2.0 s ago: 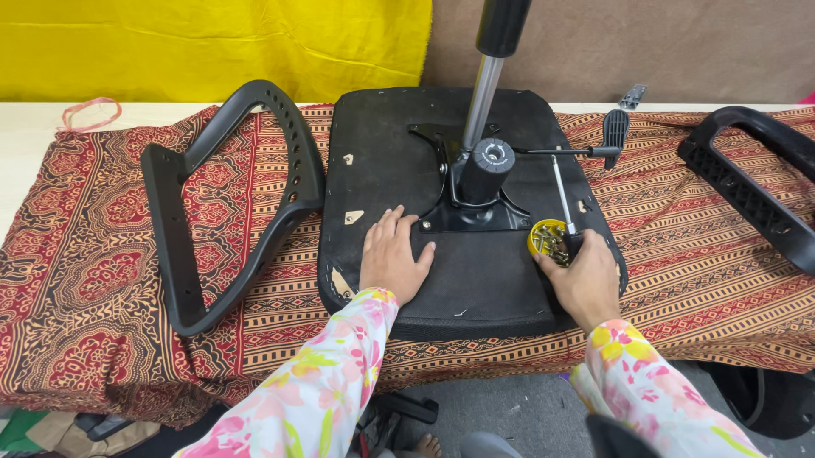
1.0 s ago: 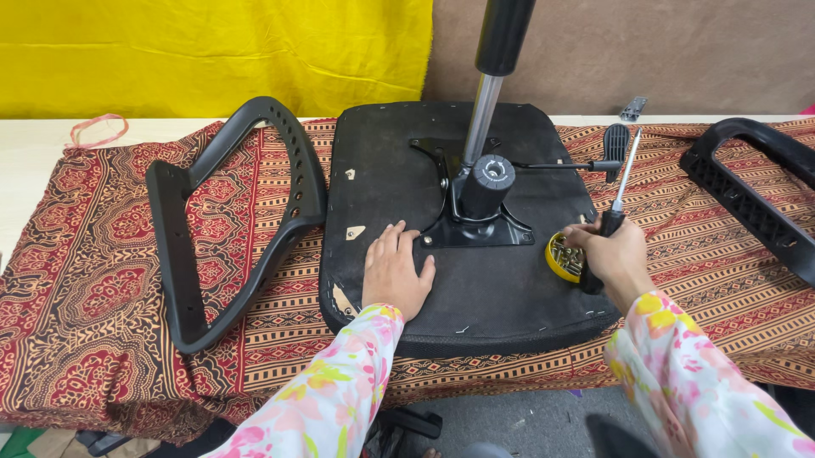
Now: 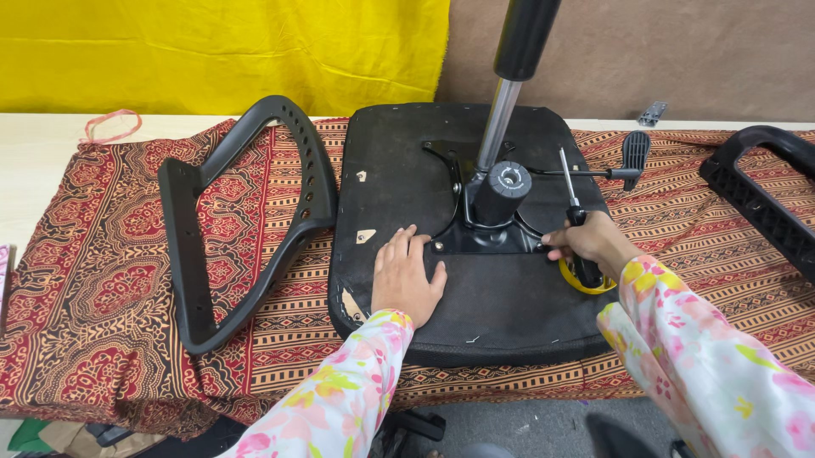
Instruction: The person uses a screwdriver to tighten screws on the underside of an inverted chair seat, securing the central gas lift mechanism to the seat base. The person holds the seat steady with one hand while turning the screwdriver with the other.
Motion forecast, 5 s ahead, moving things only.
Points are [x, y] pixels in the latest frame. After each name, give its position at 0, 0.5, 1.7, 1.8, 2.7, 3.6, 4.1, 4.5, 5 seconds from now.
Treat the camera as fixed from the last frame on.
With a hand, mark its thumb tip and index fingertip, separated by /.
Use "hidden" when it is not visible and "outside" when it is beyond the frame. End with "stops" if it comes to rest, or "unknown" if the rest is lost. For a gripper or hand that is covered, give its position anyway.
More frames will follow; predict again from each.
black-handled screwdriver: [576, 212] [573, 212] [551, 207] [546, 209] [577, 194] [576, 194] [583, 196] [577, 204] [576, 210]
right hand: [547, 238]/[565, 234] [550, 238]/[559, 240] [541, 242]/[559, 232] [541, 242]/[556, 227] [601, 202]/[604, 174] [591, 180]/[606, 150] [594, 182]/[609, 152] [589, 191]/[599, 162] [587, 192]/[599, 164]

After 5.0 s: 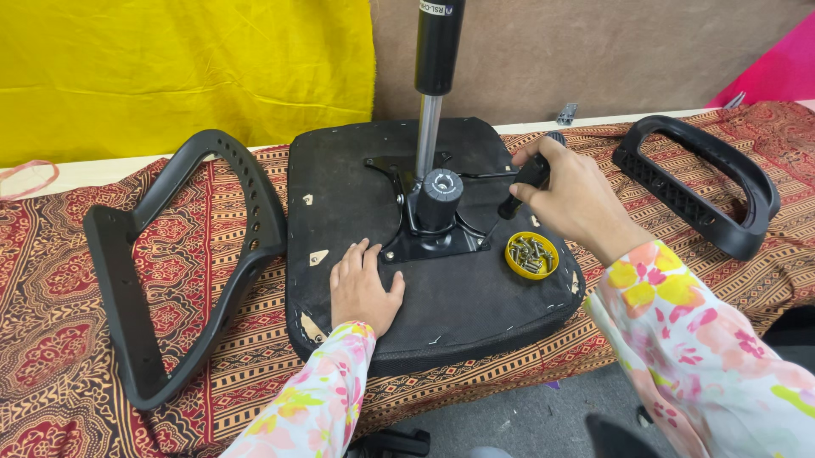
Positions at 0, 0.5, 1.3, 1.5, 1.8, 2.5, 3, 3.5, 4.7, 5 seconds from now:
black-handled screwdriver: [508, 207] [507, 200] [506, 202] [509, 199] [511, 197] [506, 199] [500, 196] stops
right hand: [514, 190]/[521, 164] [507, 170]/[529, 156] [516, 162]/[527, 154] [527, 156]/[539, 151] [522, 152]/[534, 147] [508, 138]/[529, 137] [501, 141]/[491, 124] [507, 150]/[507, 146] [505, 141]/[506, 134] [505, 162]/[497, 130]

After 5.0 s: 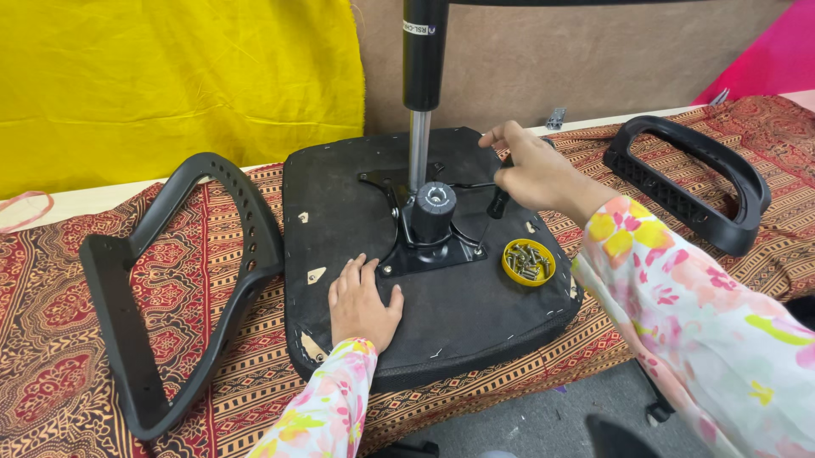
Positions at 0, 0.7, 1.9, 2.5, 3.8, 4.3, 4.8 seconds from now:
right hand: [500, 173]/[489, 142] [483, 156]/[491, 138] [483, 166]/[478, 141] [485, 158]/[498, 161] [489, 163]/[482, 140] [487, 177]/[472, 156] [488, 168]/[480, 164]

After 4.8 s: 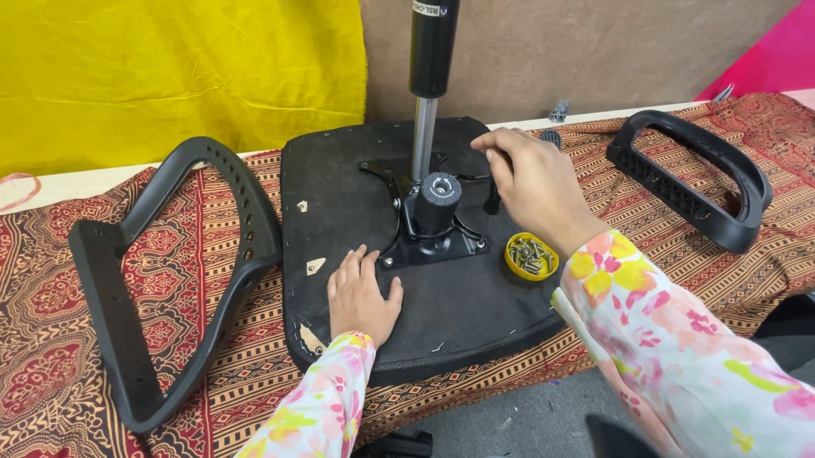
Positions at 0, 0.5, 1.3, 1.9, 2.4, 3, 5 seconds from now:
right hand: [495, 157]/[486, 153] [486, 167]/[488, 161] [498, 156]/[502, 156] [488, 134]/[488, 123] [504, 161]/[506, 146] [493, 148]/[506, 150] [486, 160]/[492, 145]

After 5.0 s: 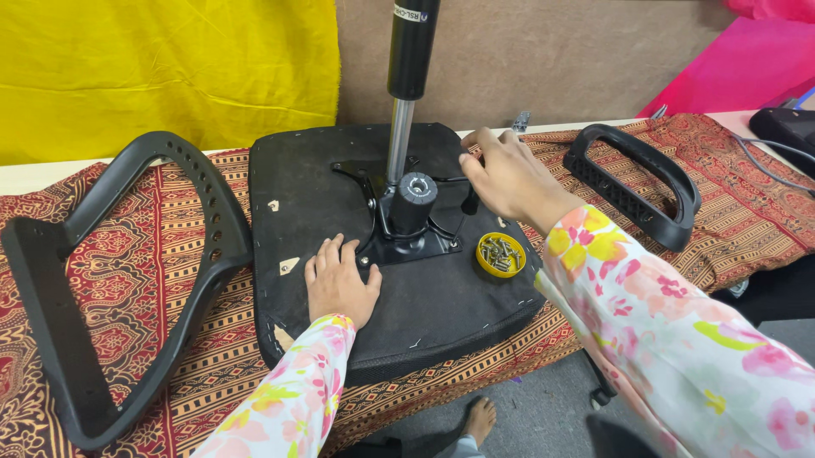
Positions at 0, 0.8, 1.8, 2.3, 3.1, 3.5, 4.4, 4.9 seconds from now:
right hand: [466, 159]/[470, 145] [476, 171]/[483, 166] [485, 167]/[494, 157] [468, 171]/[475, 155] [479, 169]/[495, 154] [488, 163]/[496, 157] [485, 163]/[498, 160] [480, 167]/[495, 161]

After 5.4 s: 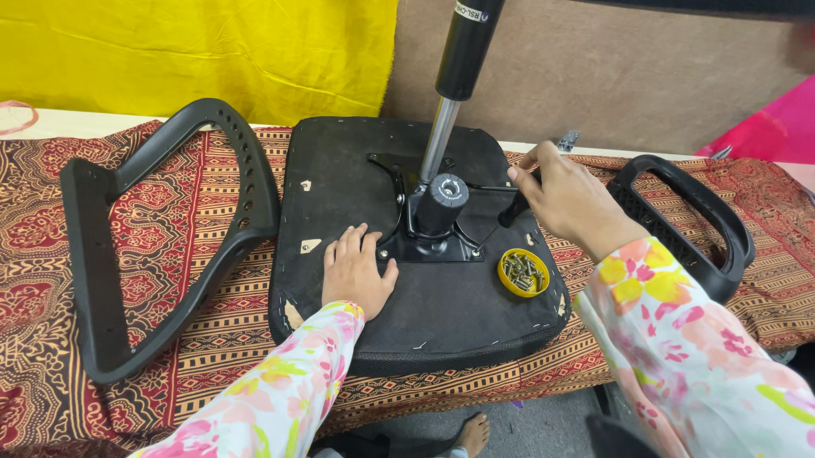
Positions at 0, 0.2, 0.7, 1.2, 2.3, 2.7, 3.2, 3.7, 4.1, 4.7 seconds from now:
right hand: [514, 169]/[530, 166] [519, 173]/[516, 162] [505, 169]/[513, 159] [510, 162]/[517, 166] [503, 156]/[507, 151] [501, 155]/[510, 153] [510, 151]/[509, 133] [513, 152]/[510, 130] [512, 153]/[515, 128] [514, 161]/[507, 148]

